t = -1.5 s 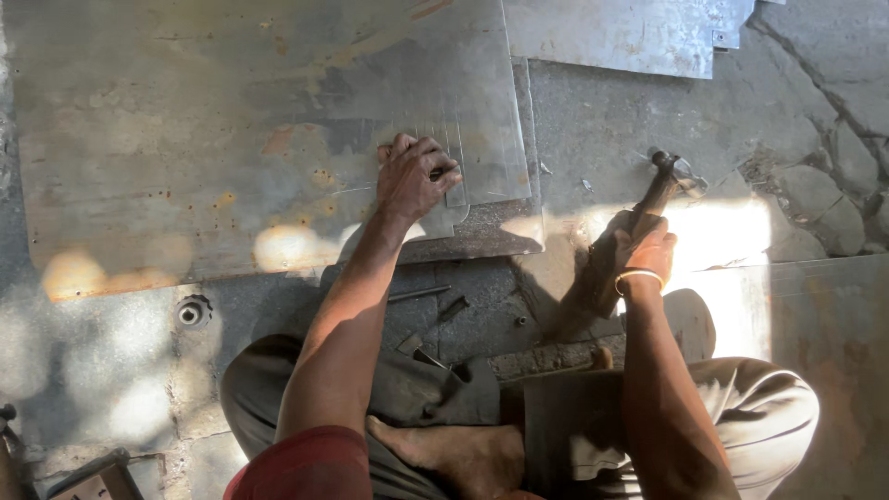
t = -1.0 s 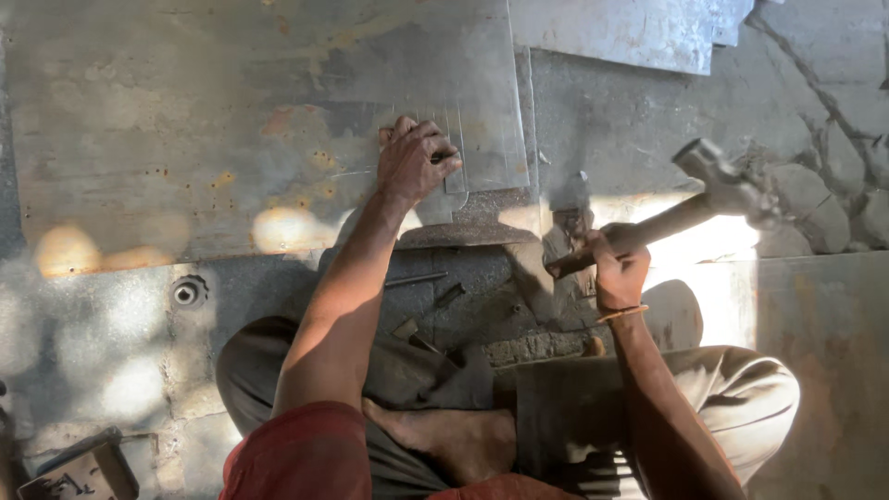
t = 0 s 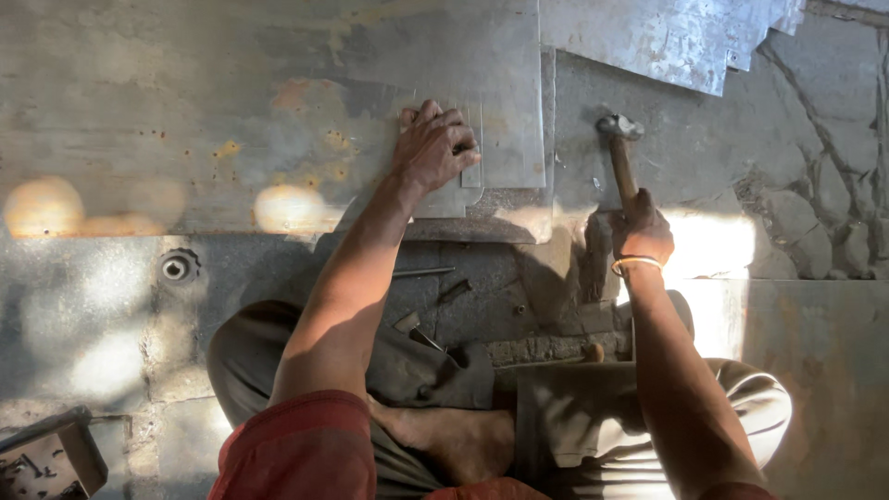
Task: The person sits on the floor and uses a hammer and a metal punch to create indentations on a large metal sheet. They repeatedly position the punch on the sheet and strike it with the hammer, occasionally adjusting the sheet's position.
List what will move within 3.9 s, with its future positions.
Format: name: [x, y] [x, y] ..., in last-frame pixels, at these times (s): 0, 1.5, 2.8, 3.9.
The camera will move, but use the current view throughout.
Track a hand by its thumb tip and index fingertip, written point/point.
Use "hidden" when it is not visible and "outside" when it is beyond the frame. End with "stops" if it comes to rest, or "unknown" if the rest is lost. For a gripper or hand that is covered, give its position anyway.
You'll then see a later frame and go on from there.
ball-peen hammer with wooden handle: [624, 174] [624, 193] [658, 217] [549, 163]
small metal nut: hidden [476, 171] [476, 171] [495, 179]
right hand: [605, 205]/[645, 183] [504, 181]/[510, 163] [576, 258]/[580, 242] [498, 196]/[494, 185]

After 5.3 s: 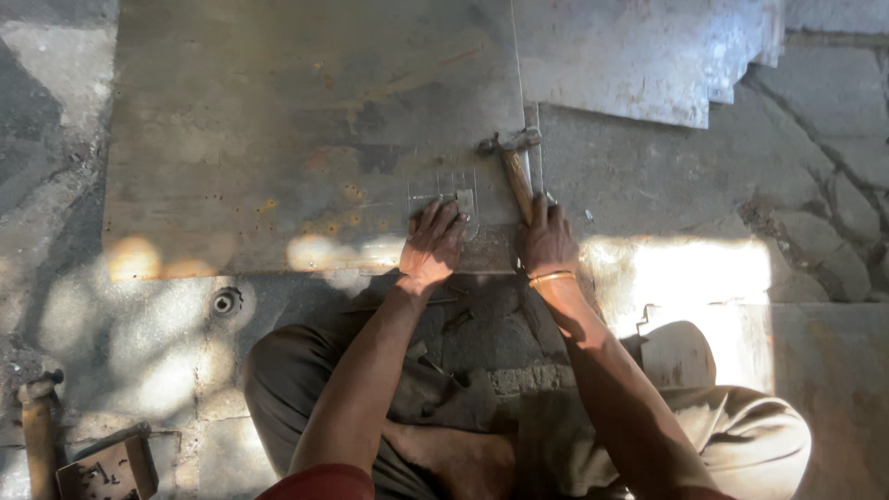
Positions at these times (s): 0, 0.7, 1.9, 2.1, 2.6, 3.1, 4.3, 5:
ball-peen hammer with wooden handle: [520, 183] [519, 177] [498, 135] [498, 135] [498, 135] [498, 135] [550, 193] [511, 223]
small metal nut: hidden hidden [486, 178] [486, 182] [494, 200] [462, 184] [459, 186] hidden
right hand: [520, 226]/[541, 190] [529, 228]/[534, 194] [499, 179]/[494, 167] [490, 181]/[492, 173] [498, 196]/[492, 191] [465, 187]/[466, 177] [549, 271]/[557, 258] [533, 280]/[544, 274]

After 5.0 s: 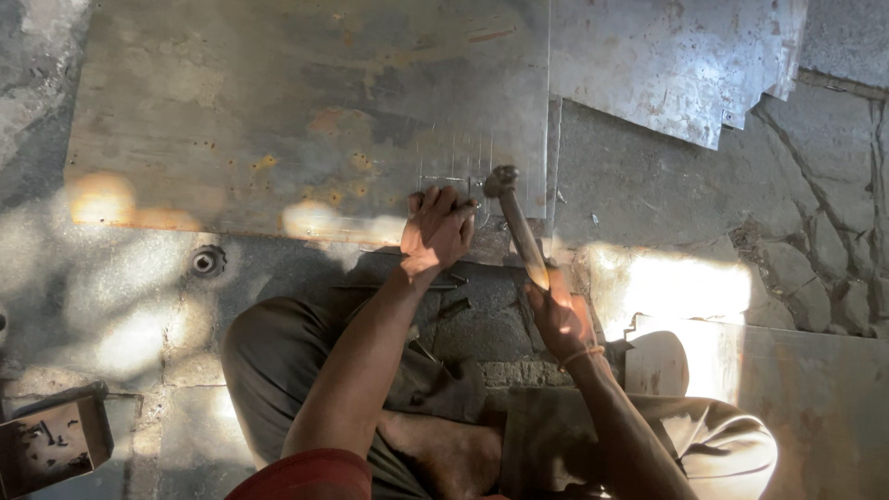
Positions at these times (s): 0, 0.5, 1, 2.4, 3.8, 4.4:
ball-peen hammer with wooden handle: [520, 229] [511, 230] [651, 242] [514, 212] [599, 222] [517, 237]
right hand: [531, 288]/[541, 283] [519, 280]/[532, 271] [566, 273]/[569, 282] [525, 266]/[541, 255] [554, 262]/[560, 244] [523, 287]/[536, 279]

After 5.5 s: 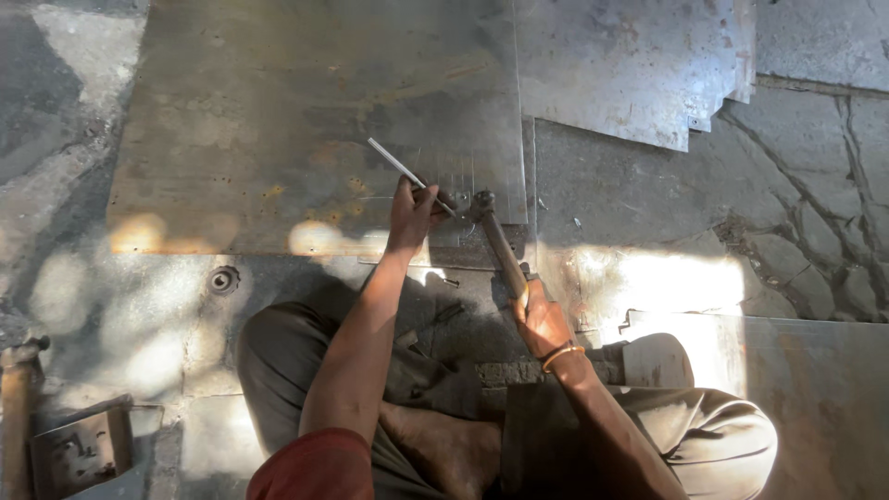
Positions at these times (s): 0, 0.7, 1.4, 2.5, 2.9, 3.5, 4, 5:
ball-peen hammer with wooden handle: [500, 247] [505, 241] [597, 215] [523, 204] [506, 220] [527, 232] [542, 261] [623, 300]
long thin metal punch: [413, 178] [418, 180] [414, 192] [417, 191] [416, 192] [407, 186] [440, 225] [427, 279]
left hand: [434, 187]/[426, 185] [442, 195]/[434, 192] [437, 200]/[431, 195] [440, 199]/[433, 194] [442, 199]/[434, 194] [432, 194]/[423, 187] [414, 239]/[418, 234] [418, 200]/[426, 196]
right hand: [515, 298]/[527, 288] [515, 298]/[513, 284] [534, 275]/[537, 267] [522, 257]/[532, 241] [521, 275]/[530, 258] [511, 284]/[516, 269] [542, 314]/[553, 305] [552, 325]/[556, 306]

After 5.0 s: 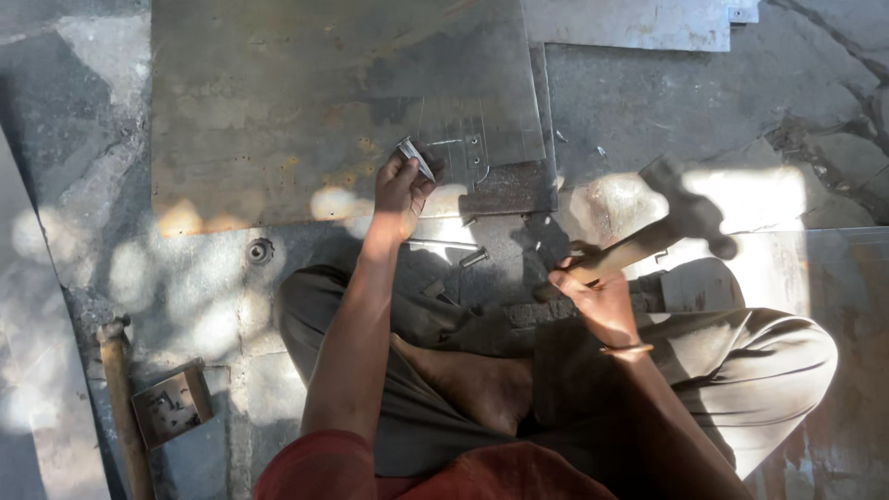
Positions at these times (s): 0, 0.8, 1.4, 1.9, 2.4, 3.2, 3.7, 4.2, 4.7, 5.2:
ball-peen hammer with wooden handle: [642, 242] [551, 170] [491, 191] [502, 174] [478, 168] [521, 233] [537, 246] stops
large rust-stained metal sheet: [344, 104] [344, 104] [344, 104] [344, 104] [344, 104] [344, 104] [334, 30] outside outside outside
short thick metal punch: [415, 158] [451, 159] [423, 149] [435, 152] [437, 161] [412, 164] [448, 247] hidden hidden hidden
left hand: [413, 163]/[421, 158] [459, 166]/[460, 160] [433, 156]/[432, 154] [447, 160]/[445, 158] [445, 160]/[446, 160] [425, 165]/[424, 164] [445, 251]/[443, 229] [301, 154]/[258, 133] [286, 99]/[334, 56] [370, 142]/[373, 133]
right hand: [562, 276]/[568, 256] [545, 238]/[556, 206] [515, 231]/[532, 201] [519, 226]/[534, 194] [509, 224]/[520, 189] [530, 276]/[533, 263] [553, 175]/[539, 173] outside outside [426, 210]/[418, 156]

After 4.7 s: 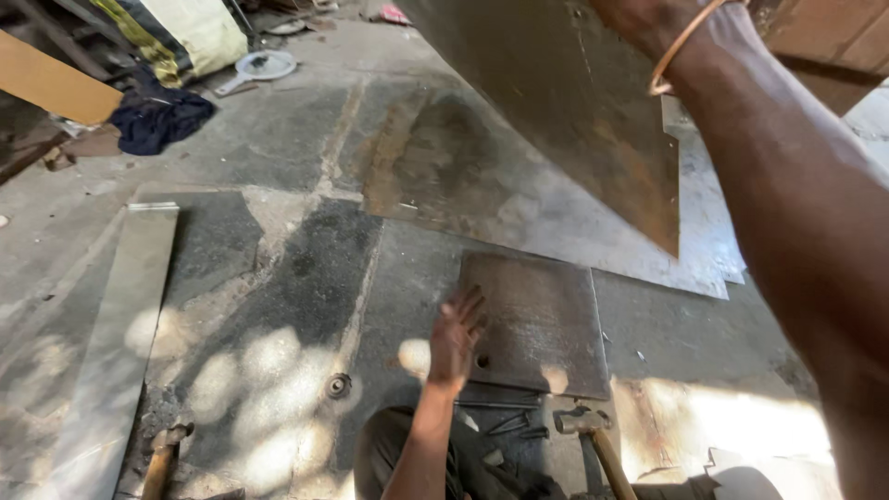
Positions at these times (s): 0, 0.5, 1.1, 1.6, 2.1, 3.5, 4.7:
ball-peen hammer with wooden handle: [607, 458] [607, 458] [592, 340] [533, 359] [554, 325] [667, 492] [667, 492]
large rust-stained metal sheet: [576, 90] [497, 229] [482, 258] [479, 258] [471, 261] [514, 282] [506, 260]
left hand: [444, 311]/[469, 286] [455, 348]/[455, 340] [442, 347]/[429, 338] [441, 338]/[426, 329] [438, 341]/[422, 329] [261, 435]/[257, 424] [439, 334]/[439, 335]
right hand: [564, 34]/[571, 42] [509, 420]/[511, 369] [592, 414]/[598, 379] [544, 408]/[555, 394] [541, 376]/[547, 365] [507, 430]/[497, 415] [493, 380]/[495, 377]

